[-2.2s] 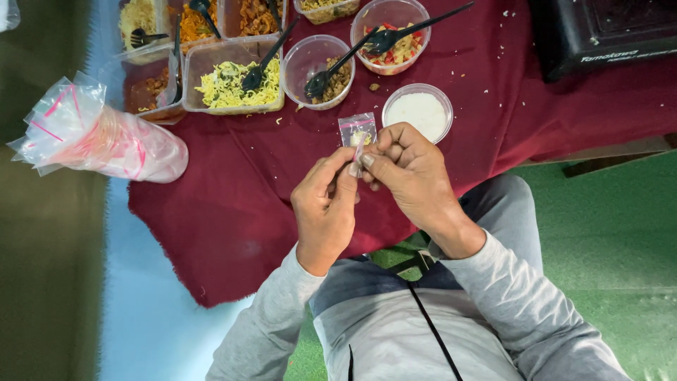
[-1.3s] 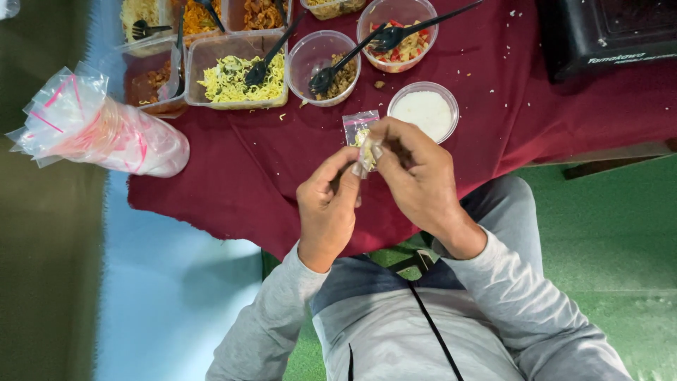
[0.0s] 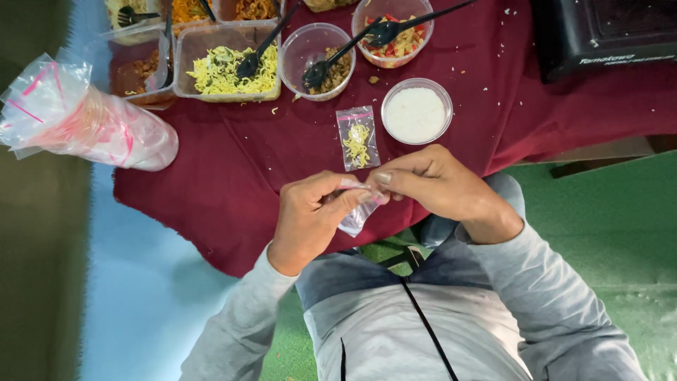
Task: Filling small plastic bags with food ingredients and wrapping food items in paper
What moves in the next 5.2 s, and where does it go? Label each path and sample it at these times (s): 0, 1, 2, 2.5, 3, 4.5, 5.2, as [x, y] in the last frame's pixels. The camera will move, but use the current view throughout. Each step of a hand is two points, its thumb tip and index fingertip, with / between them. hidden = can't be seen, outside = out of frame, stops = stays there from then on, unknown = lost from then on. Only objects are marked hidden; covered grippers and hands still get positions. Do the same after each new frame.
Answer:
small clear zip bag: [358, 210] [359, 214] [328, 144] [340, 136] [338, 133] [325, 132] [325, 133]
left hand: [371, 189]/[365, 184] [369, 195]/[365, 195] [343, 161]/[340, 159] [350, 158]/[348, 146] [336, 156]/[342, 148] [326, 142]/[332, 144] [327, 138]/[334, 136]
right hand: [377, 180]/[366, 186] [377, 197]/[371, 205] [381, 141]/[370, 145] [362, 148]/[352, 151] [355, 154]/[346, 154] [344, 140]/[337, 142] [347, 136]/[340, 138]

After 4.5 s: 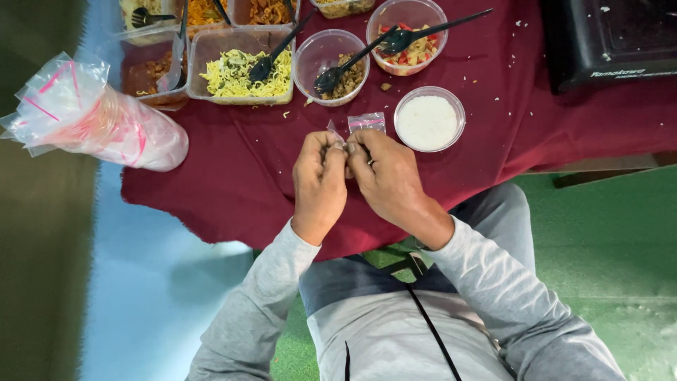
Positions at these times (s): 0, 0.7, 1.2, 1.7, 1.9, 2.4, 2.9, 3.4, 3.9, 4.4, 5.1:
right hand: [355, 144]/[347, 146] [357, 140]/[350, 142] [349, 140]/[348, 139] [357, 145]/[354, 144] [356, 150]/[350, 147] [351, 149]/[347, 144] [350, 148]/[345, 144] [350, 150]/[345, 148] [354, 142]/[350, 139] [340, 149]/[333, 141] [355, 134]/[358, 133]

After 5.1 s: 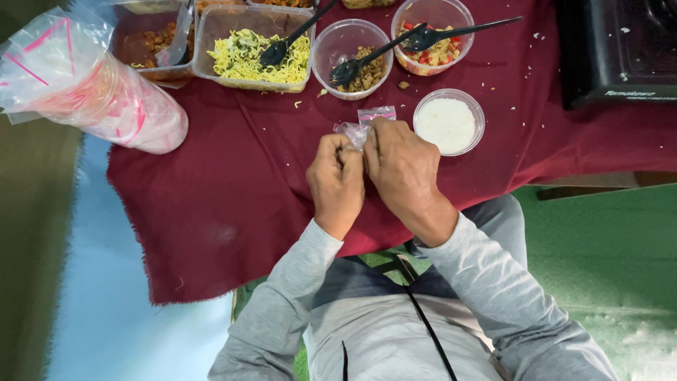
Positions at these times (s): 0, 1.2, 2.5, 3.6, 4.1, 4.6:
small clear zip bag: [352, 134] [363, 125] [372, 146] [355, 141] [354, 133] [339, 133]
left hand: [347, 149]/[350, 149] [360, 149]/[355, 161] [361, 159]/[357, 126] [366, 138]/[367, 131] [360, 126]/[361, 120] [369, 127]/[352, 129]
right hand: [371, 131]/[373, 130] [378, 132]/[379, 118] [386, 143]/[377, 134] [361, 139]/[373, 135] [361, 129]/[364, 128] [422, 37]/[423, 30]

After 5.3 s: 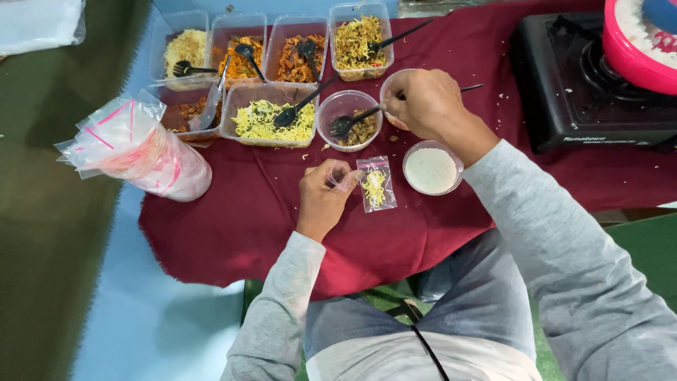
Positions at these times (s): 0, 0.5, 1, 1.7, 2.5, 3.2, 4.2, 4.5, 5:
black plastic spork: [365, 114] [341, 118] [361, 85] [366, 97] [368, 107] [384, 95] [381, 128] [370, 131] [342, 154]
left hand: [361, 175]/[348, 179] [361, 174]/[349, 177] [354, 166]/[343, 176] [361, 172]/[347, 176] [362, 172]/[347, 175] [361, 173]/[346, 180] [356, 173]/[342, 174] [355, 174]/[340, 173] [353, 172]/[336, 171]
right hand: [381, 101]/[385, 105] [337, 108]/[332, 103] [356, 75]/[379, 84] [364, 78]/[371, 88] [372, 88]/[374, 104] [393, 71]/[397, 89] [386, 104]/[388, 114] [380, 111]/[380, 121] [341, 151]/[342, 146]

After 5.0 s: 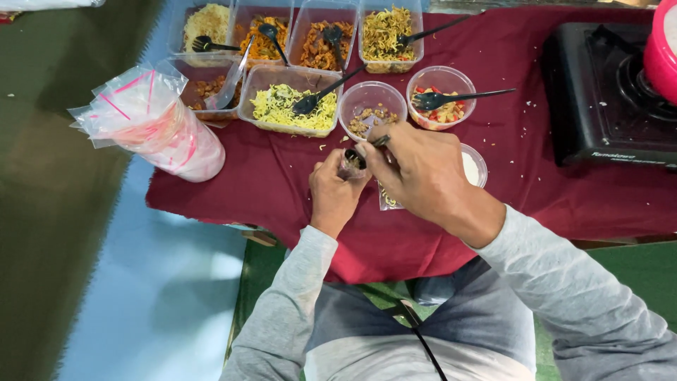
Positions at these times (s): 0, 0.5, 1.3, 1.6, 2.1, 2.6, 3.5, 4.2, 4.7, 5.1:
small clear zip bag: [352, 167] [351, 169] [344, 168] [343, 166] [352, 169] [354, 171] [371, 193] [356, 171] [357, 178] [381, 199]
black plastic spork: [370, 148] [371, 152] [398, 88] [396, 84] [390, 104] [401, 102] [397, 111] [403, 110] [416, 105] [453, 133]
left hand: [370, 168]/[354, 166] [368, 169]/[352, 166] [367, 162]/[353, 161] [368, 164]/[352, 146] [377, 169]/[363, 156] [374, 170]/[364, 161] [392, 185]/[385, 183] [380, 165]/[363, 147] [386, 168]/[368, 168] [419, 193]/[399, 193]
right hand: [368, 145]/[369, 139] [368, 149]/[369, 144] [405, 68]/[402, 74] [402, 69]/[401, 74] [403, 91]/[401, 98] [413, 86]/[412, 99] [409, 93]/[408, 107] [414, 91]/[412, 106] [431, 83]/[429, 94] [477, 106]/[474, 119]

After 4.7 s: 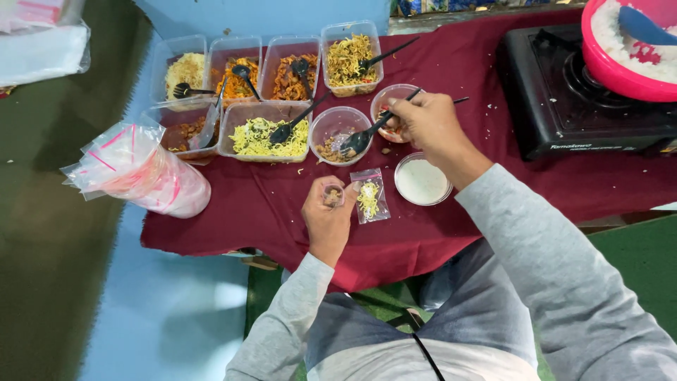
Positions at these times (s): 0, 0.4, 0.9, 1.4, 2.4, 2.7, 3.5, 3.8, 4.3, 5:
small clear zip bag: [333, 197] [356, 213] [372, 228] [371, 233] [345, 227] [345, 226] [346, 227] [346, 226] [352, 224] [361, 234]
black plastic spork: [380, 123] [409, 146] [409, 199] [410, 232] [363, 124] [362, 127] [373, 123] [387, 121] [401, 177] [389, 235]
left hand: [359, 184]/[342, 186] [390, 204]/[372, 207] [404, 221]/[386, 222] [400, 224]/[384, 223] [372, 215]/[358, 223] [372, 214]/[359, 223] [373, 215]/[359, 225] [373, 215]/[360, 224] [376, 216]/[362, 216] [385, 225]/[369, 222]
right hand: [389, 102]/[390, 112] [425, 121]/[425, 132] [424, 185]/[421, 186] [419, 234]/[421, 227] [372, 110]/[371, 114] [374, 110]/[372, 122] [383, 106]/[382, 117] [402, 101]/[400, 111] [414, 155]/[413, 160] [389, 237]/[390, 228]

